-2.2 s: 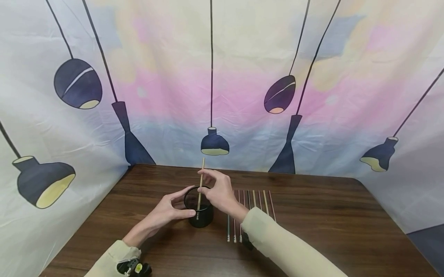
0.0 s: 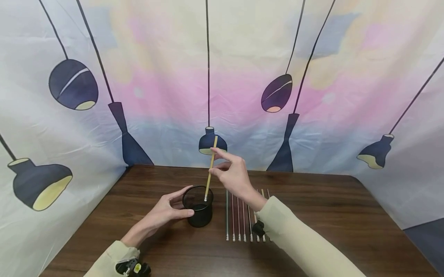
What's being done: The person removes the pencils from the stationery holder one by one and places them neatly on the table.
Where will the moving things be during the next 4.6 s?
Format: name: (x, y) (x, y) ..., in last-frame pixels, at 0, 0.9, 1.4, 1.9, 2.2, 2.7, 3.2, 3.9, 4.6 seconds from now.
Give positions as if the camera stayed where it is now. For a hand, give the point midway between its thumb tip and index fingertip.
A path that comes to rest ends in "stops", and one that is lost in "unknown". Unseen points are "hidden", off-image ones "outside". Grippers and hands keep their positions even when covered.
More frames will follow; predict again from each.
yellow pencil: (211, 168) (253, 181) (270, 187) (281, 197) (282, 204) (282, 210) (281, 214) stops
right hand: (203, 160) (246, 171) (264, 177) (273, 187) (274, 193) (274, 201) (273, 204) (271, 205) (270, 207)

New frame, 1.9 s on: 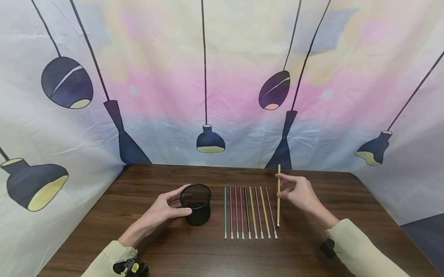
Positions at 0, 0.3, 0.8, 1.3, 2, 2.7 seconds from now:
yellow pencil: (279, 195) (280, 202) (280, 208) (279, 212) stops
right hand: (271, 185) (272, 191) (272, 198) (271, 202) (269, 202) (268, 204)

